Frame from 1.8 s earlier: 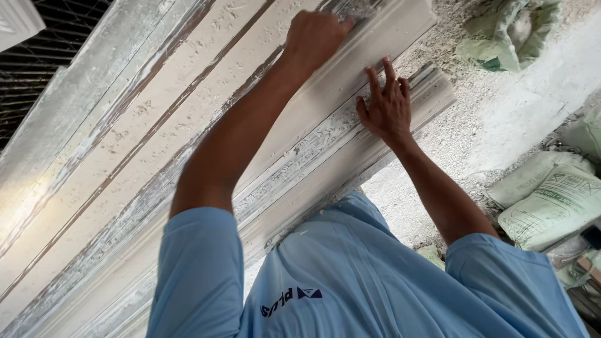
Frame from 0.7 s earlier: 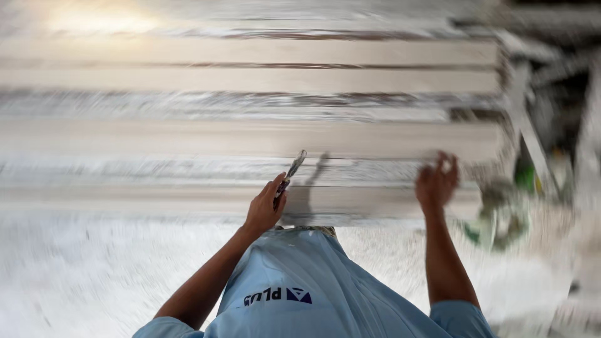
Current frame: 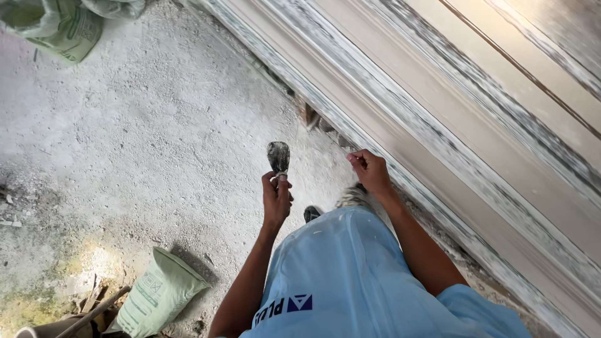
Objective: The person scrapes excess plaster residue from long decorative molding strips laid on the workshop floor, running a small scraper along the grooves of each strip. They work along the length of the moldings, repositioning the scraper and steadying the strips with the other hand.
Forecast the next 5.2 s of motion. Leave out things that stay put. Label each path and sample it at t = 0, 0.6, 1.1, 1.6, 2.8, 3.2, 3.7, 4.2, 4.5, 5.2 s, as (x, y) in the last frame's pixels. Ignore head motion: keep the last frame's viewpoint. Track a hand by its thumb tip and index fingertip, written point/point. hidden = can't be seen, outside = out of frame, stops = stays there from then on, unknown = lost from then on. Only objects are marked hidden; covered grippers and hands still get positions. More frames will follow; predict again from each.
small metal scraper: (279, 164) (219, 68) outside outside outside outside outside outside outside outside
left hand: (286, 179)/(280, 172) (227, 71)/(216, 58) outside outside outside outside outside outside outside outside
right hand: (352, 157)/(353, 157) (268, 32)/(266, 24) outside outside outside (290, 17)/(308, 13) (295, 38)/(317, 51) (297, 36)/(320, 50) (298, 39)/(322, 53) (298, 48)/(320, 59)

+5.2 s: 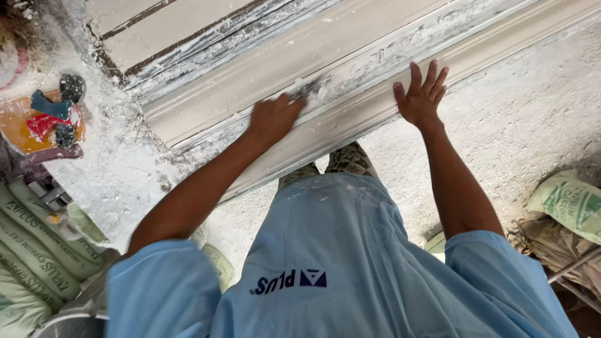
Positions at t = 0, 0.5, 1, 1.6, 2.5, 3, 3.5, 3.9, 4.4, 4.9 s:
small metal scraper: (303, 91) (315, 84) (329, 69) (299, 83) (407, 31) (439, 17) (442, 10) outside outside outside
left hand: (296, 111)/(306, 103) (303, 106)/(311, 98) (311, 97)/(318, 89) (299, 104)/(303, 95) (394, 61)/(399, 52) (426, 45)/(433, 36) (431, 35)/(432, 28) (456, 19)/(456, 13) (497, 0)/outside outside
right hand: (395, 87)/(412, 65) (396, 84)/(414, 62) (409, 78)/(421, 55) (465, 37)/(480, 11) (471, 37)/(486, 12) (471, 45)/(485, 16) (463, 57)/(493, 19) outside outside outside

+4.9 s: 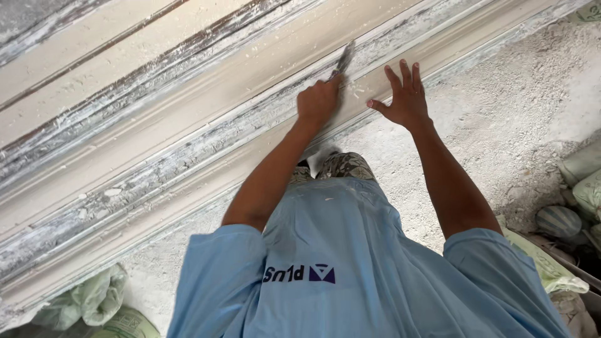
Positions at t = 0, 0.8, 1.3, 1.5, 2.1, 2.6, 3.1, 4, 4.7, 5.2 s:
small metal scraper: (343, 62) (399, 23) (439, 1) outside outside outside outside outside outside outside
left hand: (338, 85)/(342, 77) (389, 46)/(393, 39) (429, 26)/(428, 24) (434, 25)/(435, 20) (486, 7)/(487, 1) outside outside outside outside outside
right hand: (367, 105)/(388, 65) (420, 73)/(432, 44) (462, 47)/(494, 12) (490, 45)/(501, 19) (529, 23)/outside outside outside outside outside outside

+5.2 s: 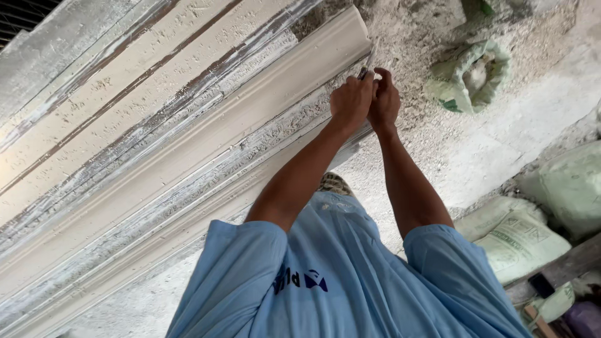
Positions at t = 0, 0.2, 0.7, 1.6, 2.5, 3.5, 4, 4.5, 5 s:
small metal scraper: (366, 66) (327, 102) (213, 233) outside outside outside outside outside outside
left hand: (368, 87)/(366, 77) (323, 122)/(334, 105) (219, 232)/(198, 225) outside outside outside outside outside outside
right hand: (373, 77)/(376, 64) (375, 75)/(374, 63) (317, 100)/(313, 93) outside/(102, 335) outside outside outside outside outside

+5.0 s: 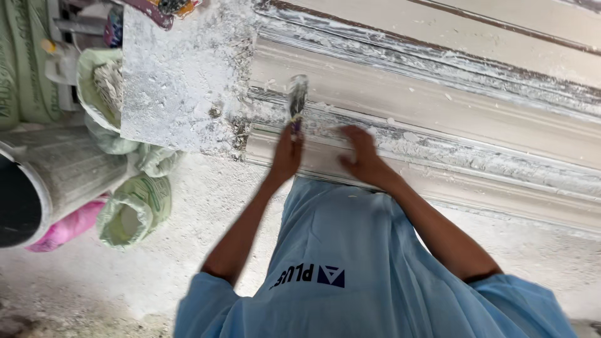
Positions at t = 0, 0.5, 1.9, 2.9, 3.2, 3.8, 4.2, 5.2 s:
small metal scraper: (297, 105) (299, 96) (259, 103) (407, 136) (427, 141) (370, 108) (397, 124) (513, 162)
left hand: (300, 134)/(297, 120) (272, 99)/(285, 95) (231, 96)/(252, 94) (391, 130)/(392, 131) (409, 138)/(413, 138) (366, 110)/(363, 101) (381, 122)/(390, 117) (494, 154)/(496, 153)
right hand: (342, 158)/(341, 131) (419, 150)/(438, 140) (421, 163)/(438, 153) (419, 161)/(424, 158) (403, 161)/(409, 158) (507, 175)/(520, 167) (506, 179)/(522, 167) (512, 188)/(521, 180)

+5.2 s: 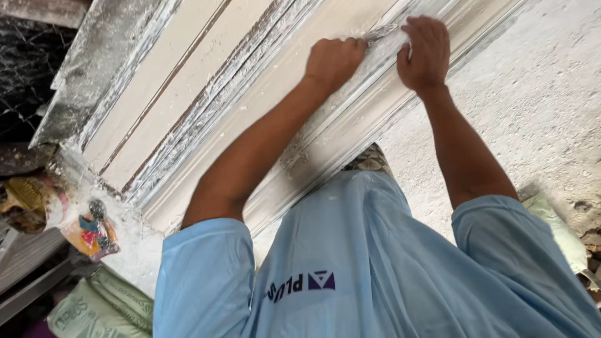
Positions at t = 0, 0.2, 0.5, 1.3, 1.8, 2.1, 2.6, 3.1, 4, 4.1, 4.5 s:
small metal scraper: (376, 36) (306, 105) (348, 66) (341, 52) outside (313, 97) (358, 38) outside outside outside (367, 45)
left hand: (354, 52)/(355, 48) (278, 132)/(293, 109) (327, 86)/(335, 71) (333, 72)/(332, 56) (381, 9)/(380, 8) (289, 120)/(303, 99) (327, 75)/(340, 55) (374, 22)/(384, 7) (387, 27)/(401, 0) outside (335, 76)/(355, 45)
right hand: (410, 46)/(406, 32) (411, 43)/(406, 33) (418, 48)/(408, 39) (413, 46)/(404, 44) (405, 50)/(401, 45) (400, 53)/(396, 48) outside outside outside outside outside

